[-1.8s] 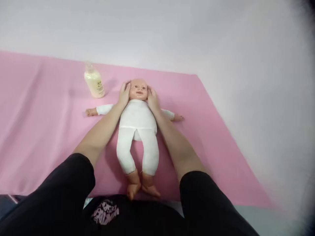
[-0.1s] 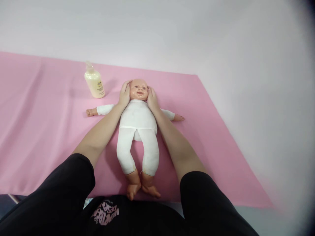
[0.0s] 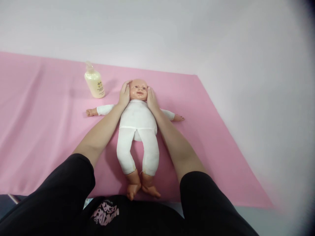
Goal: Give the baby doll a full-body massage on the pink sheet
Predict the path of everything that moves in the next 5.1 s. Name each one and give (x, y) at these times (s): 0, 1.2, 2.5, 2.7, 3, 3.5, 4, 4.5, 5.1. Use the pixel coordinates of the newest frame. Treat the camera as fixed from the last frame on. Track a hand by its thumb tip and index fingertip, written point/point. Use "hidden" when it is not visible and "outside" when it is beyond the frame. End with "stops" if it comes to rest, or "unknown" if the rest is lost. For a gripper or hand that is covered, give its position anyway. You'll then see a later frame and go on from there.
left hand: (129, 84)/(132, 82) (131, 86)/(131, 81) (128, 84)/(131, 81) (128, 84)/(131, 81) (136, 88)/(133, 80) (130, 85)/(133, 80) (128, 84)/(130, 82) (137, 89)/(133, 80) (128, 84)/(130, 82)

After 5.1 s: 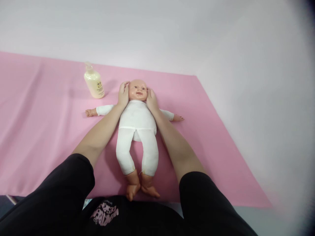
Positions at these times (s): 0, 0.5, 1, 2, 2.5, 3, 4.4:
left hand: (128, 84)/(129, 82) (139, 93)/(133, 81) (130, 85)/(132, 81) (137, 91)/(134, 80) (133, 87)/(133, 80) (132, 86)/(133, 80) (129, 85)/(133, 80)
right hand: (148, 87)/(143, 89) (138, 92)/(142, 87) unknown

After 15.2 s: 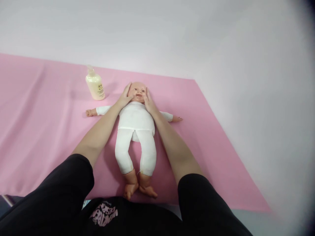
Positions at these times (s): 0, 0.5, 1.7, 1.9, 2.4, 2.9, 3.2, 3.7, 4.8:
left hand: (137, 91)/(132, 82) (108, 70)/(120, 72) (151, 120)/(154, 117) (146, 118)/(150, 111) (140, 121)/(139, 108) (139, 127)/(142, 126) (137, 126)/(142, 125) (135, 119)/(139, 118) (136, 122)/(140, 111)
right hand: (142, 92)/(145, 87) (134, 90)/(137, 78) (126, 135)/(120, 133) (133, 135)/(125, 131) (137, 131)/(140, 117) (130, 119)/(123, 115) (132, 113)/(127, 109) (137, 113)/(139, 104) (130, 124)/(130, 130)

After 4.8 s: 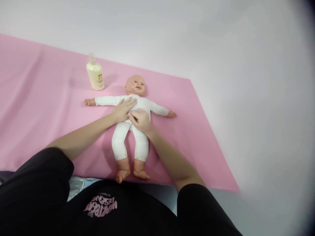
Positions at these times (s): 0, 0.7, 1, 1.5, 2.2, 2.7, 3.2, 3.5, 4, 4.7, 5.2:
left hand: (133, 113)/(137, 103) (135, 115)/(136, 120) (131, 108)/(137, 104) (128, 101)/(129, 95) (137, 115)/(142, 111) (129, 104)/(130, 97) (127, 101)/(130, 97) (128, 102)/(131, 97) (131, 106)/(132, 98) (151, 159)/(153, 151) (141, 109)/(146, 109)
right hand: (128, 113)/(128, 120) (137, 106)/(139, 98) (131, 110)/(140, 102) (126, 114)/(128, 123) (137, 106)/(132, 100) (133, 112)/(140, 103) (111, 137)/(115, 120) (108, 152)/(104, 144) (137, 107)/(134, 99) (146, 104)/(144, 98) (136, 109)/(137, 101)

